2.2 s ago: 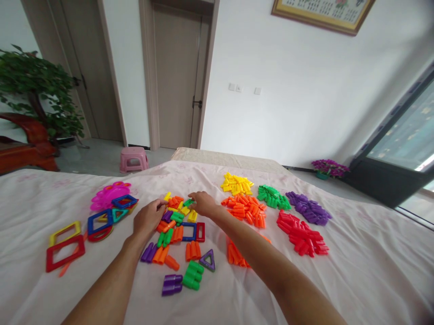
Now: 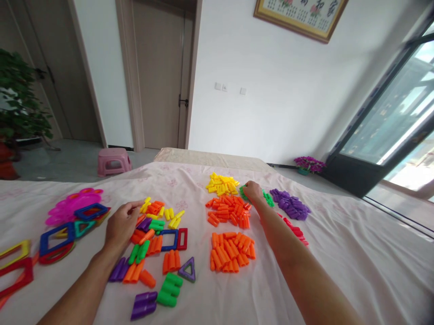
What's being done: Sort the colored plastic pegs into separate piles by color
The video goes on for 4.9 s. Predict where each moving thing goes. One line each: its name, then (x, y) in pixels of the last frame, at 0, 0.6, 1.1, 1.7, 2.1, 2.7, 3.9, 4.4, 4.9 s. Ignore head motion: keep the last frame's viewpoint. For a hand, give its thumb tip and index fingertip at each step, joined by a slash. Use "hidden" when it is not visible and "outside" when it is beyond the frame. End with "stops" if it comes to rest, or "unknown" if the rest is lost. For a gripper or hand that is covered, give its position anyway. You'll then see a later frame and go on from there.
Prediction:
yellow peg block: (179, 216) (179, 216) (178, 216) (210, 187) (223, 185) hidden hidden hidden hidden
yellow peg block: (174, 223) (174, 223) (174, 223) (174, 223) (174, 223) (174, 223) (225, 182) (227, 181) hidden
right hand: (246, 189)/(246, 188) (224, 188)/(221, 187) (180, 219)/(174, 215) (211, 189)/(209, 184) (224, 185)/(223, 181) (214, 188)/(209, 185) (225, 183)/(222, 181) (230, 180)/(229, 179) (224, 180)/(221, 177)

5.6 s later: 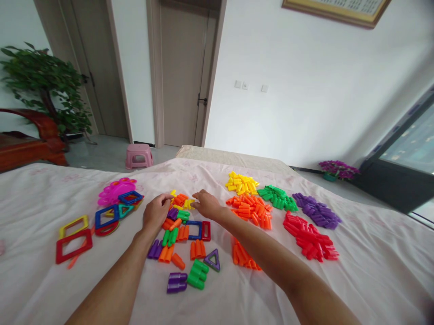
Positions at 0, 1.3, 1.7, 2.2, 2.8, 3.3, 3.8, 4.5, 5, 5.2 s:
blue square magnetic tile: (194, 230) (194, 230) (194, 230) (194, 230) (193, 228) (202, 231) (204, 257) (179, 225) (147, 214) (135, 210)
red rectangular magnetic tile: (206, 230) (206, 230) (206, 230) (206, 230) (205, 226) (217, 228) (215, 262) (187, 227) hidden hidden
single yellow peg: hidden hidden (190, 205) (211, 214) stops
left hand: (169, 200)/(172, 198) (169, 199)/(172, 194) (180, 203)/(182, 197) (188, 217)/(193, 212) (194, 223)/(196, 221) (210, 226)/(210, 221) (208, 254)/(213, 247) (184, 231)/(187, 229) unknown

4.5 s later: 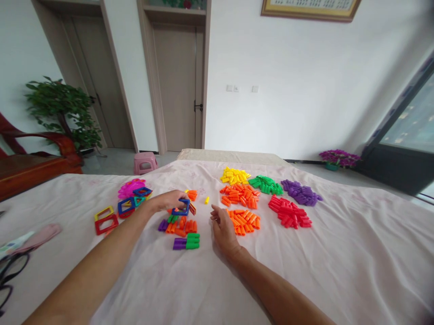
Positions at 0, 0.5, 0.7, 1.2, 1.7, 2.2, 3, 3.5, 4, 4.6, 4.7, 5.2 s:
blue square magnetic tile: (180, 208) (156, 202) (147, 200) stops
purple triple peg block: (180, 244) (180, 244) (180, 244) (190, 212) (185, 214) (183, 218) (297, 184) (304, 189) hidden hidden hidden hidden
green triple peg block: (193, 241) (193, 241) (193, 241) (197, 210) (198, 209) (198, 209) (198, 209) (198, 209) (198, 209) (200, 209) (210, 199) (260, 178)
green double peg block: (174, 218) (174, 218) (174, 217) (179, 209) (183, 202) stops
orange triple peg block: (191, 227) (191, 227) (191, 227) (196, 203) (191, 204) stops
purple peg block: (163, 226) (163, 226) (166, 225) (169, 218) (172, 212) (175, 206) stops
orange double peg block: (172, 227) (172, 227) (172, 227) (176, 218) (180, 209) stops
right hand: (216, 221)/(211, 207) (214, 224)/(206, 211) (214, 224)/(206, 212) (213, 226)/(203, 213) (202, 234)/(188, 222) (188, 222)/(185, 220) (295, 184)/(295, 182) (307, 189)/(307, 183) (225, 193)/(220, 192) (202, 210)/(200, 204) (214, 199)/(211, 195) (261, 177)/(262, 175)

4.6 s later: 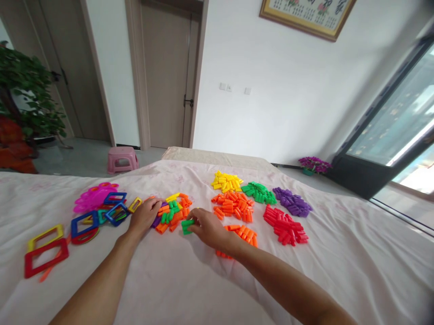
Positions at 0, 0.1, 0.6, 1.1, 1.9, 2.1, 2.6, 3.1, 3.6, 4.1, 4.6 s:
green triple peg block: (188, 227) (202, 214) (254, 185) hidden hidden hidden hidden hidden hidden hidden hidden
green double peg block: (167, 217) (167, 217) (167, 217) (167, 217) (166, 218) (165, 219) (202, 188) (271, 190) (267, 191) hidden hidden
right hand: (191, 227)/(189, 219) (205, 213)/(202, 208) (256, 185)/(256, 182) (246, 183)/(242, 181) (166, 223)/(171, 215) (169, 224)/(171, 220) (207, 189)/(203, 188) (276, 190)/(272, 188) (273, 192)/(268, 188) (246, 189)/(241, 186) (184, 201)/(186, 197)

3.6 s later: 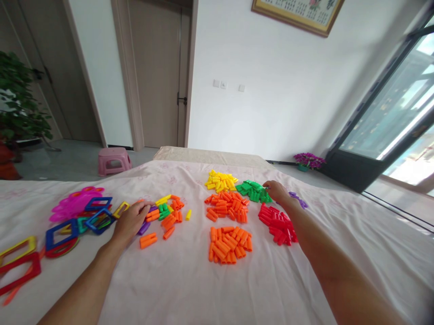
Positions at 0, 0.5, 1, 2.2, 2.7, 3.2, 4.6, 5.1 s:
orange peg block: (177, 204) (177, 204) (176, 201) (232, 198) hidden hidden hidden hidden
orange peg block: (178, 216) (178, 216) (178, 216) (178, 216) (178, 216) (182, 218) (224, 195) hidden
left hand: (148, 205)/(153, 205) (148, 205)/(154, 205) (150, 205)/(155, 205) (150, 206)/(155, 204) (151, 204)/(156, 204) (182, 219)/(186, 212) (151, 205)/(157, 203) (151, 205)/(157, 203)
right hand: (268, 190)/(263, 186) (240, 188)/(234, 185) (175, 203)/(178, 198) (235, 200)/(233, 195) (225, 199)/(220, 196) (202, 217)/(194, 206) (225, 201)/(223, 191) (248, 208)/(243, 199)

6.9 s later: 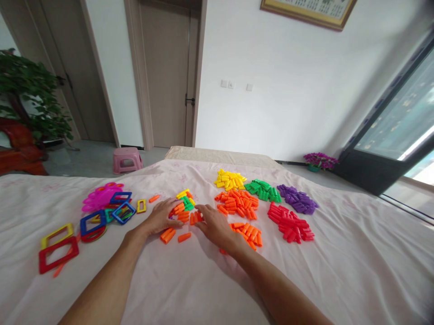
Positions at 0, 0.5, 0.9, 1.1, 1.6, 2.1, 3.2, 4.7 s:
orange triple peg block: (196, 218) (244, 191) (245, 195) hidden hidden hidden hidden hidden
single yellow peg: (210, 217) (210, 217) (210, 217) (210, 217) (209, 215) (213, 210) (228, 174) hidden
left hand: (181, 224)/(183, 203) (181, 223)/(182, 203) (182, 223)/(182, 202) (182, 223)/(183, 202) (181, 208)/(183, 202) (180, 206)/(182, 202) (177, 201)/(179, 200) (176, 202)/(179, 200)
right hand: (197, 224)/(195, 209) (246, 195)/(242, 184) (250, 199)/(243, 189) (249, 197)/(241, 189) (210, 218)/(207, 215) (219, 215)/(209, 205) (229, 175)/(228, 172) (195, 206)/(191, 201)

